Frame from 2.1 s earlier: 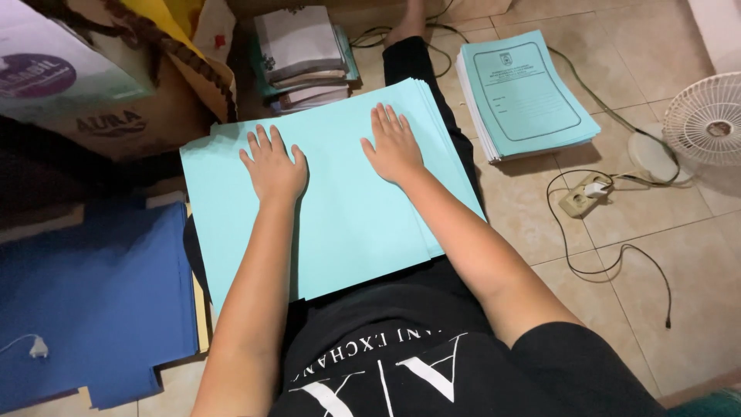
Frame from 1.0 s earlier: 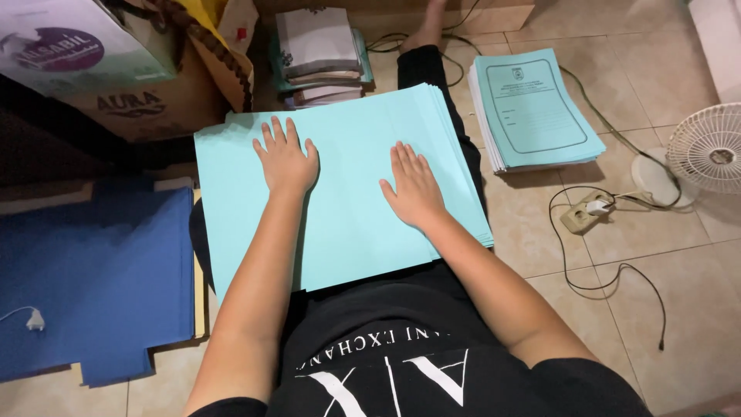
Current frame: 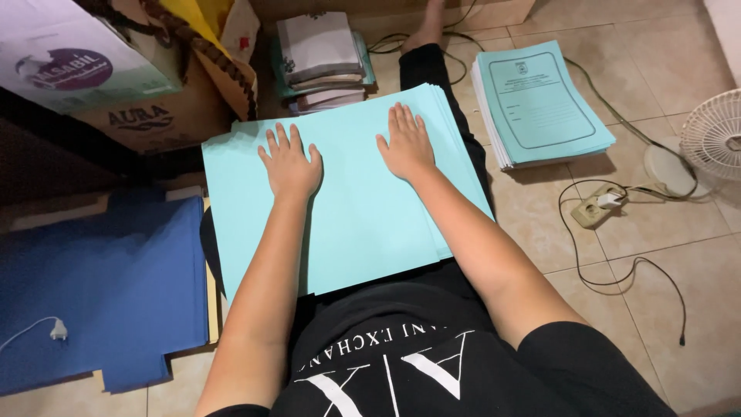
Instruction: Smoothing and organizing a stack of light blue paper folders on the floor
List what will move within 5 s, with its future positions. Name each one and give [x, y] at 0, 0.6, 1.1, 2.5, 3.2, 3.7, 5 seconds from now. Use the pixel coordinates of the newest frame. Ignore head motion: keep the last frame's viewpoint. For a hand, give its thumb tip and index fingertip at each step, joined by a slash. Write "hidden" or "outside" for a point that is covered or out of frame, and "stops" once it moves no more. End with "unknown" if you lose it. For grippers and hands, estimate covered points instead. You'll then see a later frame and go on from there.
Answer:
left hand: [312, 148]/[293, 131] [315, 149]/[297, 130] [330, 200]/[309, 176] [312, 206]/[302, 184] [358, 225]/[349, 190] [349, 262]/[359, 258] [371, 229]/[367, 230]
right hand: [378, 136]/[392, 111] [332, 144]/[339, 114] [370, 170]/[380, 140] [395, 195]/[404, 165] [373, 139]/[386, 114] [436, 195]/[442, 177] [460, 230]/[455, 217]

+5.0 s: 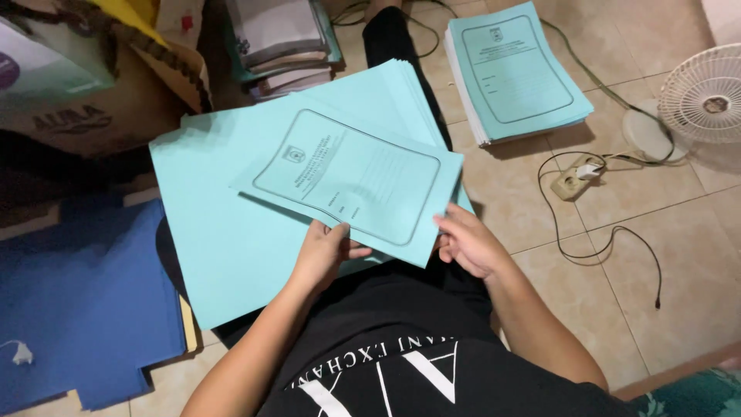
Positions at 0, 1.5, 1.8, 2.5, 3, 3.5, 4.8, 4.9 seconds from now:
light blue paper folder: [350, 185] [514, 69] [508, 68] stops
light blue paper folder: [232, 226] [232, 226] [232, 226] [307, 184] [306, 188] [292, 191] stops
left hand: [345, 224]/[342, 225] [335, 202]/[338, 194] [338, 201]/[337, 188] [344, 205]/[347, 197] [344, 202]/[347, 194] [389, 152]/[385, 129] [378, 144]/[367, 113] [378, 142]/[367, 113]
right hand: [436, 218]/[431, 204] [540, 112]/[554, 117] [453, 166]/[449, 161] [436, 181]/[438, 170] [442, 187]/[447, 185] [400, 218]/[411, 208] [396, 166]/[390, 139] [399, 171]/[394, 144]

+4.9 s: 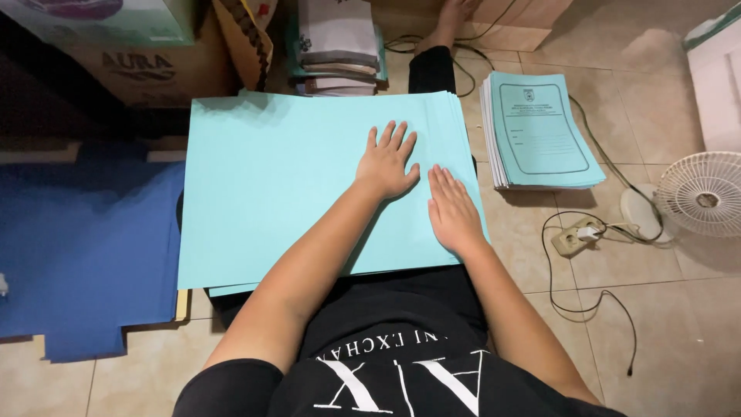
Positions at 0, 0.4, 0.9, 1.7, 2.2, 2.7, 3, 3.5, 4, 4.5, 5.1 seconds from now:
left hand: [416, 166]/[411, 136] [418, 167]/[410, 134] [416, 164]/[412, 134] [411, 158]/[404, 132] [411, 164]/[403, 137] [429, 155]/[431, 127] [419, 142]/[418, 117] [420, 174]/[411, 141] [425, 139]/[425, 113] [418, 181]/[411, 149] [425, 142]/[426, 117]
right hand: [431, 199]/[431, 172] [418, 117]/[420, 96] [435, 223]/[434, 193] [427, 182]/[428, 157] [418, 136]/[420, 112] [431, 209]/[436, 181] [431, 222]/[436, 193] [419, 131]/[421, 108] [434, 241]/[434, 209] [422, 150]/[425, 125] [433, 229]/[436, 199]

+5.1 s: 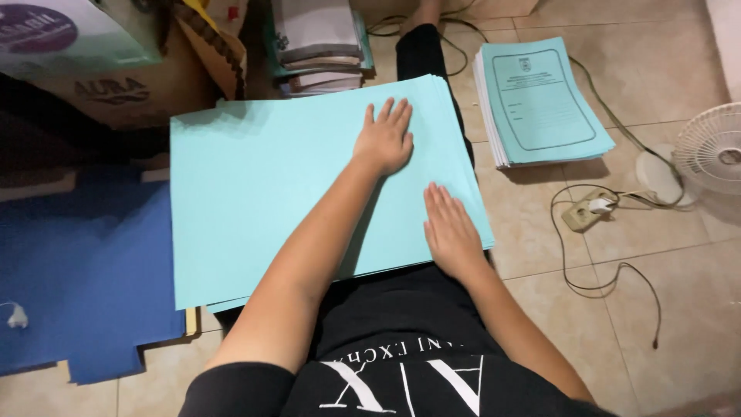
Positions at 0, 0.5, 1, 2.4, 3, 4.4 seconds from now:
light blue paper folder: [309, 191] [313, 188] [311, 193] [340, 181] [348, 183] [341, 182]
left hand: [410, 134]/[408, 108] [407, 163]/[398, 132] [407, 168]/[396, 135] [286, 199]/[271, 191] [361, 154]/[350, 129] [353, 150]/[342, 125]
right hand: [427, 222]/[426, 191] [406, 123]/[406, 96] [423, 211]/[422, 181] [393, 210]/[390, 180] [371, 194]/[379, 162] [379, 202]/[381, 170]

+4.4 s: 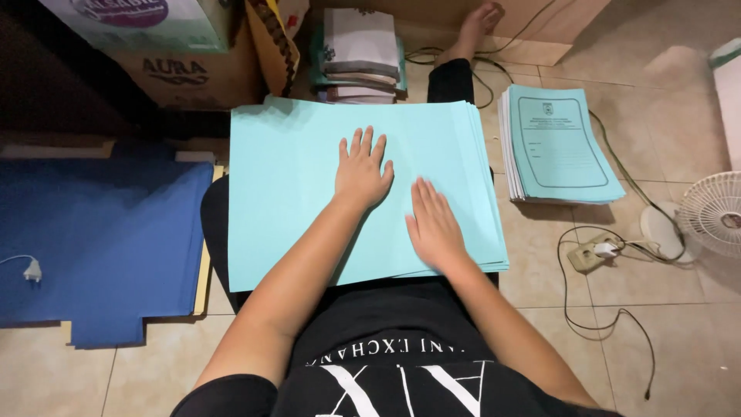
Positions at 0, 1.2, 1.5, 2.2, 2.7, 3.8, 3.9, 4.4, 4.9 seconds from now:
left hand: [390, 162]/[382, 138] [327, 226]/[315, 195] [331, 150]/[315, 127] [332, 220]/[320, 189] [336, 163]/[312, 139] [324, 179]/[314, 153] [347, 160]/[344, 135] [329, 168]/[312, 144] [325, 229]/[313, 200]
right hand: [408, 216]/[414, 186] [409, 225]/[414, 194] [399, 164]/[405, 138] [412, 221]/[415, 190] [380, 166]/[389, 138] [397, 186]/[401, 158] [368, 165]/[370, 137] [397, 170]/[403, 145] [414, 222]/[416, 190]

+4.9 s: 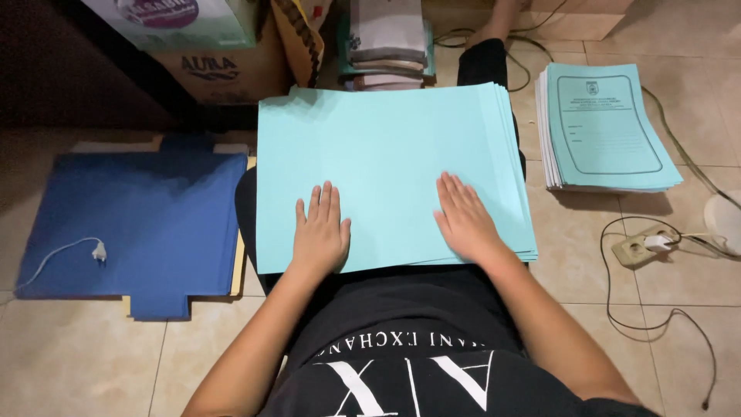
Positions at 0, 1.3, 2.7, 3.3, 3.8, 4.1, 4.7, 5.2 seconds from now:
light blue paper folder: [388, 178] [387, 183] [384, 188] [391, 187] [390, 182] [397, 185] [402, 170] [497, 152]
left hand: [347, 220]/[335, 192] [345, 124]/[327, 105] [453, 188]/[450, 184] [349, 121]/[329, 102] [387, 200]/[378, 169] [381, 284]/[385, 225] [400, 247]/[417, 232] [423, 294]/[432, 254]
right hand: [437, 212]/[439, 180] [415, 153]/[426, 128] [412, 123]/[428, 99] [411, 140]/[422, 116] [414, 161]/[429, 134] [412, 151]/[426, 125] [484, 197]/[480, 191] [544, 194]/[543, 159]

